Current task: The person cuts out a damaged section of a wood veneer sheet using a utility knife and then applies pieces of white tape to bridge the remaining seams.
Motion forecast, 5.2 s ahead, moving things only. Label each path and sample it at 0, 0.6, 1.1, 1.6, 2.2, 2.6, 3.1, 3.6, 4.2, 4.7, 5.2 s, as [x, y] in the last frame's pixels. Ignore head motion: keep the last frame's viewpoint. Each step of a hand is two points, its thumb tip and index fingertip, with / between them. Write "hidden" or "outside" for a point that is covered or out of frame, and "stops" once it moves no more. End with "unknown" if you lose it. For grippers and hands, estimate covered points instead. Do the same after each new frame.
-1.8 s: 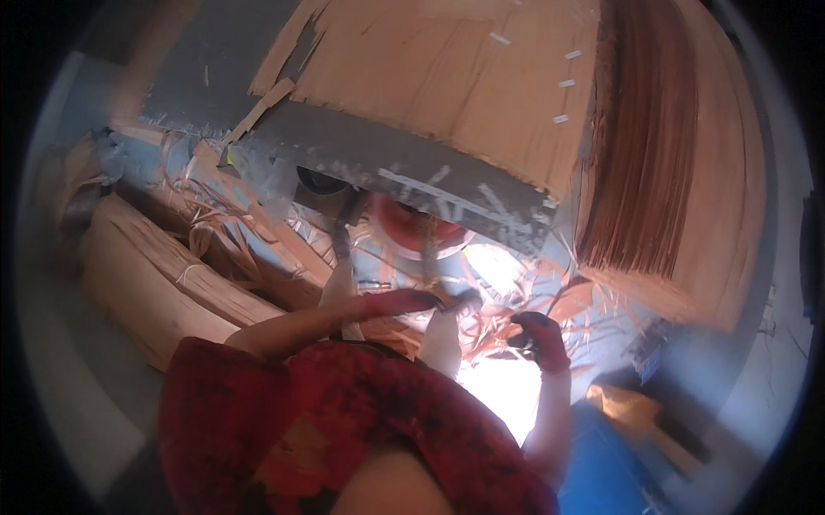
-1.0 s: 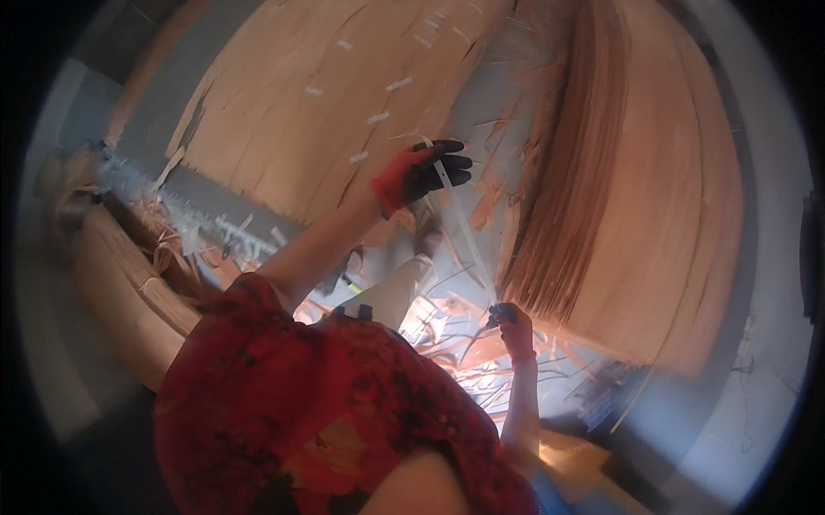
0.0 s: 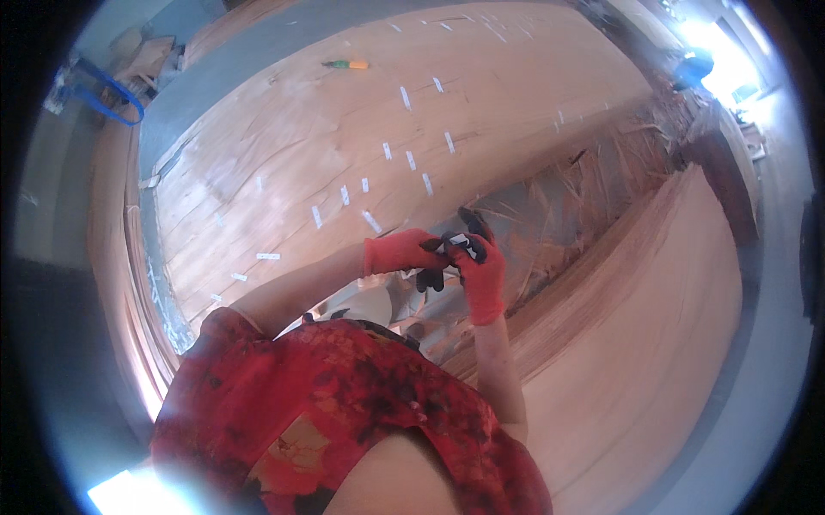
long white tape strip: [445, 247] [478, 130] [493, 104] [403, 138] [351, 136] [356, 142] [342, 141] [354, 149] [353, 144] [378, 133] [358, 113]
left hand: [442, 265]/[446, 266] [477, 139]/[480, 143] [497, 103]/[500, 106] [345, 91]/[351, 95] [306, 87]/[310, 91] [307, 95]/[309, 99] [283, 102]/[288, 106] [321, 88]/[325, 92] [326, 80]/[330, 85] [351, 71]/[355, 78] [322, 81]/[327, 87]
right hand: [451, 247]/[454, 234] [486, 125]/[480, 119] [497, 89]/[492, 86] [439, 67]/[430, 65] [333, 63]/[323, 60] [314, 86]/[299, 92] [318, 85]/[303, 87] [331, 85]/[319, 88] [361, 73]/[354, 72] [364, 68]/[347, 64] [353, 72]/[340, 71]

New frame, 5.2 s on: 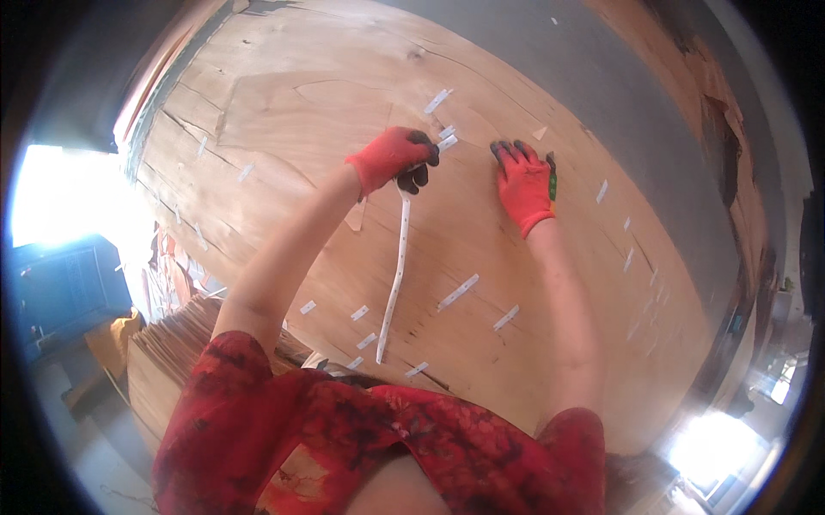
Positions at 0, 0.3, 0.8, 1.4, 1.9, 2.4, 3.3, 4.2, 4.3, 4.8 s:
long white tape strip: [402, 247] [397, 238] [414, 193] [419, 187] [416, 191] [390, 157] [379, 137] [359, 134] [363, 144] [358, 119]
left hand: [436, 150]/[434, 160] [406, 142]/[408, 154] [467, 78]/[466, 88] [473, 78]/[460, 87] [464, 90]/[454, 91] [389, 52]/[386, 58] [370, 28]/[370, 37] [438, 42]/[437, 50] [441, 47]/[437, 53] [418, 45]/[417, 54]
right hand: [500, 167]/[495, 145] [447, 124]/[443, 100] [497, 91]/[515, 60] [487, 90]/[488, 61] [484, 94]/[472, 73] [483, 90]/[469, 74] [380, 36]/[369, 20] [448, 64]/[471, 25] [447, 62]/[468, 24] [452, 63]/[438, 48]

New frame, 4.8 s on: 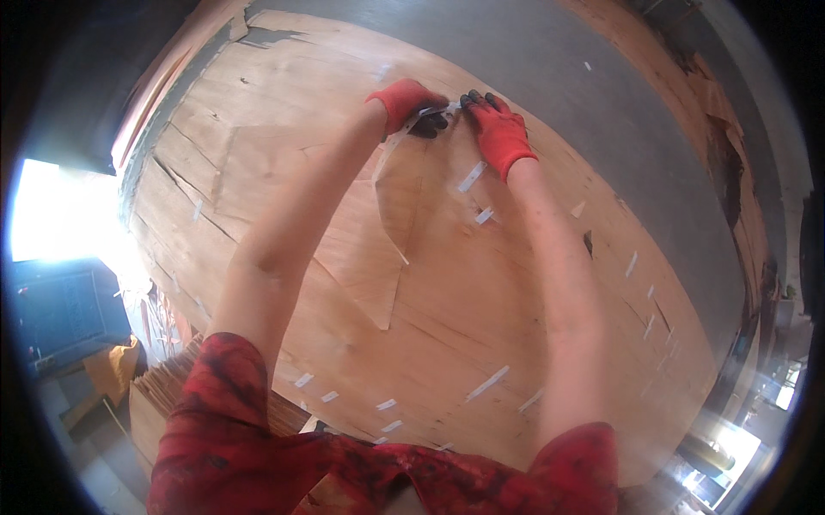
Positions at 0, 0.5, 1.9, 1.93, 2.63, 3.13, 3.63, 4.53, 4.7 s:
long white tape strip: [378, 187] [302, 142] [466, 391] stops
green and orange utility knife: [589, 250] [589, 250] [564, 407] [560, 408] [573, 392] [398, 222] [434, 179] [463, 161] [485, 153]
loose wood veneer piece: [338, 212] [338, 212] [338, 212] [338, 212] [338, 212] [321, 224] [354, 196] [377, 167] [397, 151]
left hand: [447, 99]/[446, 109] [218, 71]/[229, 73] [240, 279]/[210, 253] [242, 275]/[212, 249] [248, 268]/[228, 238] [276, 201]/[257, 170] [304, 180]/[279, 153] [341, 143]/[318, 112] [363, 121]/[341, 90]
right hand: [482, 119]/[466, 99] [472, 118]/[467, 96] [558, 398]/[575, 383] [554, 400]/[571, 384] [558, 383]/[575, 365] [408, 229]/[402, 190] [445, 192]/[443, 172] [480, 169]/[468, 139] [493, 165]/[487, 135]

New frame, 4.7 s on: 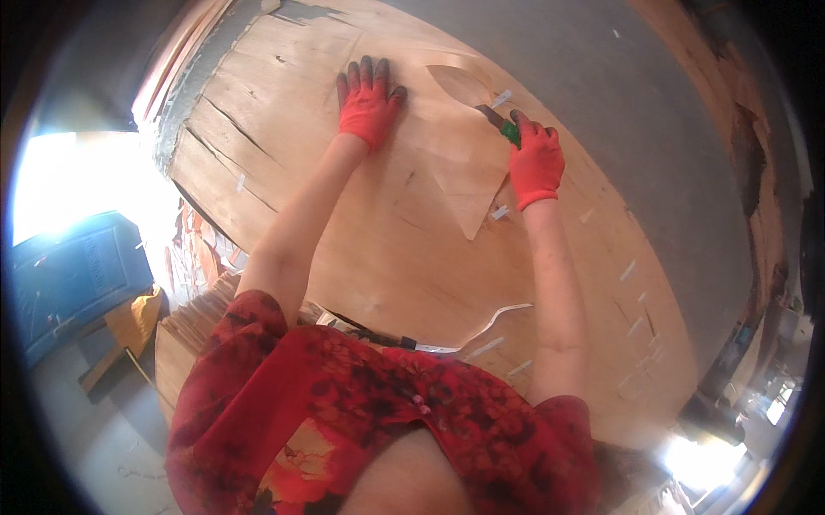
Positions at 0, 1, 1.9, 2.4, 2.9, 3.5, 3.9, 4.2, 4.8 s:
green and orange utility knife: [512, 133] [498, 137] [506, 145] [510, 149] [528, 125] [480, 91] [523, 126] [513, 124] [558, 139]
loose wood veneer piece: [432, 121] [453, 90] [450, 89] [455, 98] [457, 95] [451, 96] [457, 99] stops
left hand: [401, 90]/[381, 60] [455, 103]/[458, 72] [450, 96]/[456, 69] [466, 103]/[460, 80] [470, 104]/[451, 63] [470, 105]/[451, 64] [469, 104]/[458, 71] stops
right hand: [518, 141]/[515, 114] [487, 141]/[505, 116] [460, 115]/[467, 101] [522, 162]/[506, 131] [538, 134]/[524, 103] [497, 97]/[474, 81] [532, 130]/[514, 107] [528, 143]/[520, 116] [543, 146]/[556, 127]

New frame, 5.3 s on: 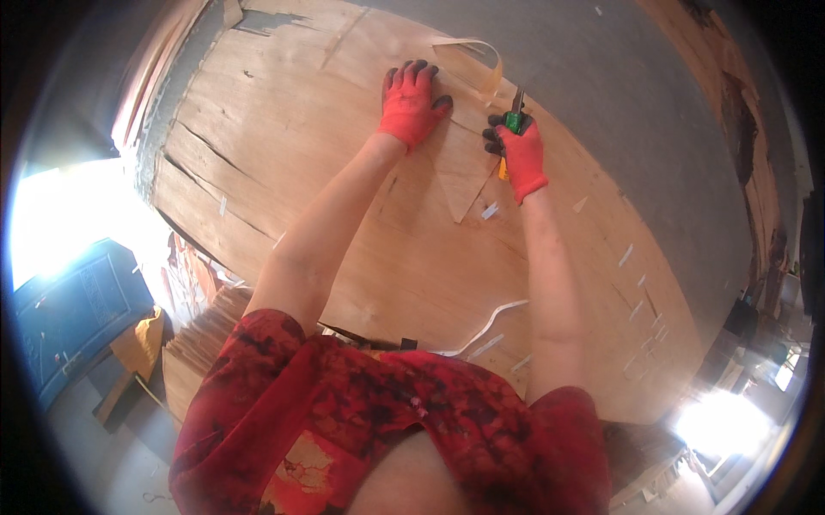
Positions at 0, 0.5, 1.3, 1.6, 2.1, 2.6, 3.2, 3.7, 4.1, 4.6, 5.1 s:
green and orange utility knife: [513, 126] [512, 128] [565, 66] [523, 89] [523, 77] [554, 74] [506, 134] [499, 128] [494, 133] [500, 155] [550, 170]
short white tape piece: hidden hidden [496, 95] [496, 95] [495, 94] [531, 68] stops
left hand: [448, 100]/[436, 68] [472, 138]/[477, 121] [473, 136]/[474, 123] [475, 138]/[477, 122] [474, 137]/[474, 124] [474, 137]/[474, 124] [473, 137]/[476, 122] [473, 139]/[478, 119] [475, 140]/[481, 112] stops
right hand: [498, 122]/[505, 115] [500, 116]/[511, 114] [545, 64]/[562, 63] [507, 94]/[525, 85] [504, 81]/[519, 73] [533, 72]/[542, 68] [499, 140]/[506, 115] [496, 133]/[500, 110] [497, 138]/[500, 114] [510, 162]/[507, 134] [539, 172]/[549, 144]

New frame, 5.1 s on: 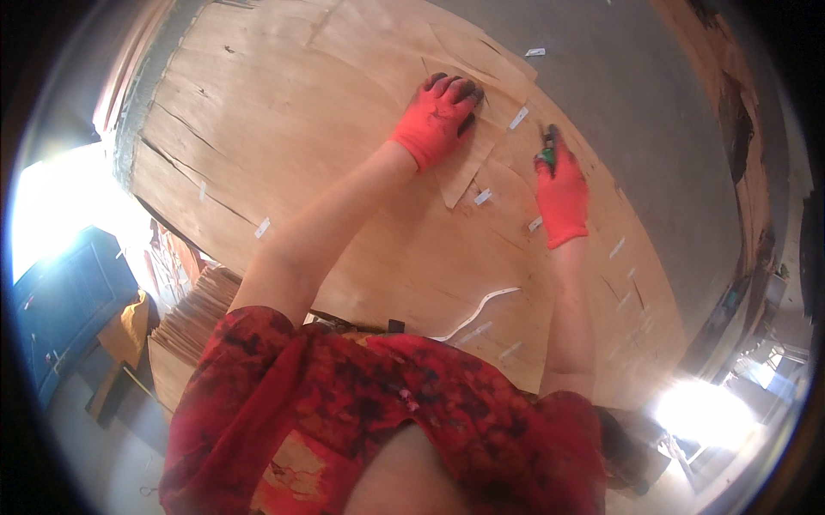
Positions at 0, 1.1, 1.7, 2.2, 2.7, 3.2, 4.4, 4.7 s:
green and orange utility knife: [548, 157] [473, 131] [472, 133] [468, 134] [466, 137] [462, 139] [457, 158] [430, 171]
loose wood veneer piece: [420, 70] [420, 62] [365, 72] [313, 47] [352, 42] [312, 6] hidden hidden
left hand: [472, 120]/[479, 93] [448, 98]/[464, 77] [338, 54]/[329, 23] [302, 23]/outside outside outside [441, 107]/[461, 89] [437, 107]/[456, 88]
right hand: [537, 158]/[549, 130] [489, 141]/[477, 109] [484, 146]/[477, 108] [485, 148]/[477, 119] [478, 147]/[473, 125] [472, 147]/[469, 128] [446, 160]/[433, 144] [432, 161]/[420, 143]

